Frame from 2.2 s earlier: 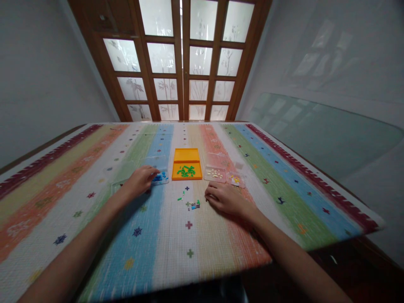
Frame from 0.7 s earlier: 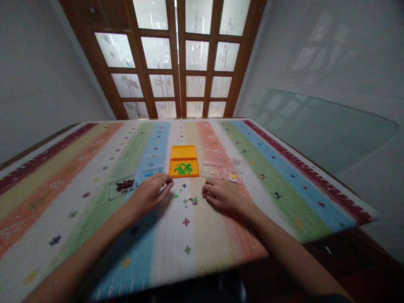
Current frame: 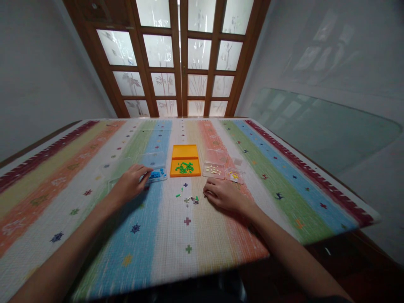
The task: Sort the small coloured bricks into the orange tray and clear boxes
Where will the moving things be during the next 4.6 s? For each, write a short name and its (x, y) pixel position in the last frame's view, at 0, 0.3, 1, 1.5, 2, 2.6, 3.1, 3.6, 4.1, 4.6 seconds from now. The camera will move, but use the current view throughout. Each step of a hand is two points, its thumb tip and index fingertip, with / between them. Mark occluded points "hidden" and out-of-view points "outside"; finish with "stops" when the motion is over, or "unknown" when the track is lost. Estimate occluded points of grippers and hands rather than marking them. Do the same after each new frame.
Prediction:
left hand: (150, 175)/(154, 175) (164, 199)/(169, 194) (177, 191)/(186, 191) (178, 195)/(179, 198) (175, 194)/(175, 196) (180, 167)/(182, 169) (178, 169)/(179, 172) (169, 194)/(164, 203) stops
right hand: (209, 193)/(207, 196) (208, 194)/(207, 197) (208, 193)/(207, 197) (208, 194)/(206, 196) (207, 193)/(207, 197) (208, 194)/(207, 197) (207, 194)/(206, 197) (194, 198)/(194, 199) (196, 199)/(196, 200) (192, 202)/(191, 201)

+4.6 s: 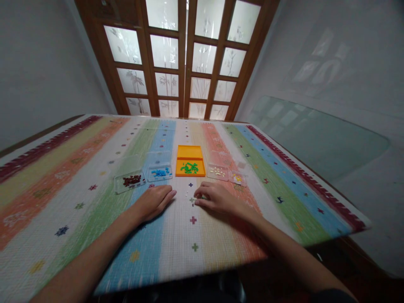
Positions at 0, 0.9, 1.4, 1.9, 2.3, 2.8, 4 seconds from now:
small cream bricks: (192, 199) (184, 192) (198, 183) (211, 174) (220, 167) (223, 167) hidden
right hand: (196, 202)/(196, 201) (184, 194)/(183, 195) (189, 194)/(187, 192) (199, 185)/(195, 187) (223, 169)/(222, 167) (224, 166)/(223, 168) (220, 171)/(217, 171)

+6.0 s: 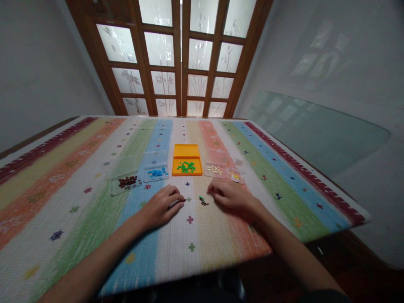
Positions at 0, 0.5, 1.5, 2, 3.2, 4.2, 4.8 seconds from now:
small dark brown bricks: (203, 203) (203, 203) (202, 199) (202, 197) (141, 181) (123, 176) hidden
left hand: (183, 204)/(185, 203) (209, 210)/(200, 205) (201, 200)/(203, 202) (203, 198)/(204, 202) (141, 183)/(141, 185) (122, 178)/(121, 178) (126, 175)/(127, 173)

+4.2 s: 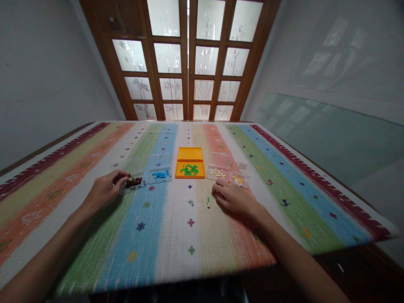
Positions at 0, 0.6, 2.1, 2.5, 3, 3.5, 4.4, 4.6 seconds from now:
small dark brown brick: (209, 207) (209, 207) (205, 207) (171, 191) (130, 172) hidden hidden hidden
left hand: (128, 179)/(128, 179) (132, 176)/(133, 175) (195, 212)/(202, 218) (158, 199)/(167, 203) (128, 174)/(129, 174) (127, 179)/(128, 175) (198, 200)/(204, 197) (207, 206)/(212, 199)

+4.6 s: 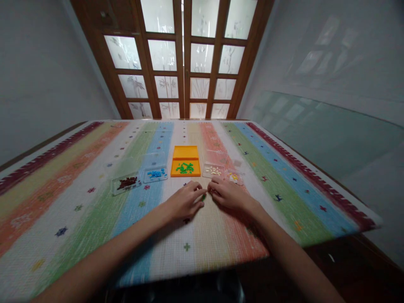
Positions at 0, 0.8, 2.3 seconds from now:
left hand: (203, 204)/(207, 197) (195, 195)/(196, 200) (177, 162)/(176, 166)

